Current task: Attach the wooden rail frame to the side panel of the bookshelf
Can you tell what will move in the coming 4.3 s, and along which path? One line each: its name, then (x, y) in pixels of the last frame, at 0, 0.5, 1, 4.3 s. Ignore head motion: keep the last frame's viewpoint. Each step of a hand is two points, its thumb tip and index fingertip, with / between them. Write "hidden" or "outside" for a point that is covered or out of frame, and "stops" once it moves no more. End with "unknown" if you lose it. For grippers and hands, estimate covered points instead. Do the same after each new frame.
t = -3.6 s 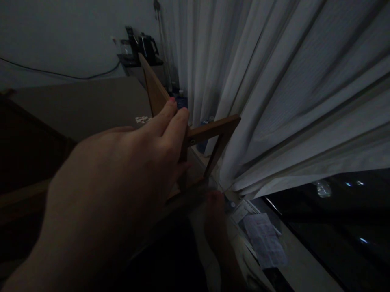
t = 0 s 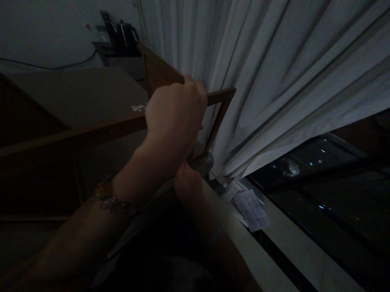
wooden rail frame: (104, 131) (109, 132) (105, 131) (209, 101)
wooden side panel: (161, 73) (163, 73) (161, 71) (180, 63)
left hand: (203, 116)/(196, 98) (201, 113)/(196, 100) (202, 118)/(197, 97) (183, 120)/(203, 79)

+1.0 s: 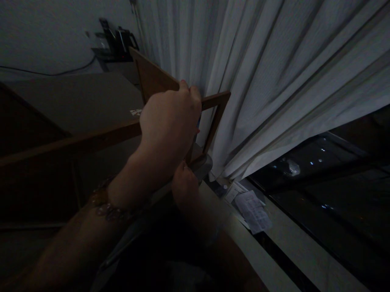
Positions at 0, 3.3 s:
wooden rail frame: (101, 138) (203, 106)
wooden side panel: (155, 79) (174, 69)
left hand: (196, 122)/(191, 102) (179, 125)/(197, 85)
right hand: (181, 171)/(176, 165) (242, 57)/(236, 65)

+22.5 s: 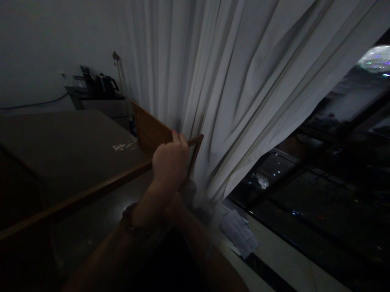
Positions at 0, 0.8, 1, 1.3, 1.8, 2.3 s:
wooden rail frame: (104, 187) (86, 195) stops

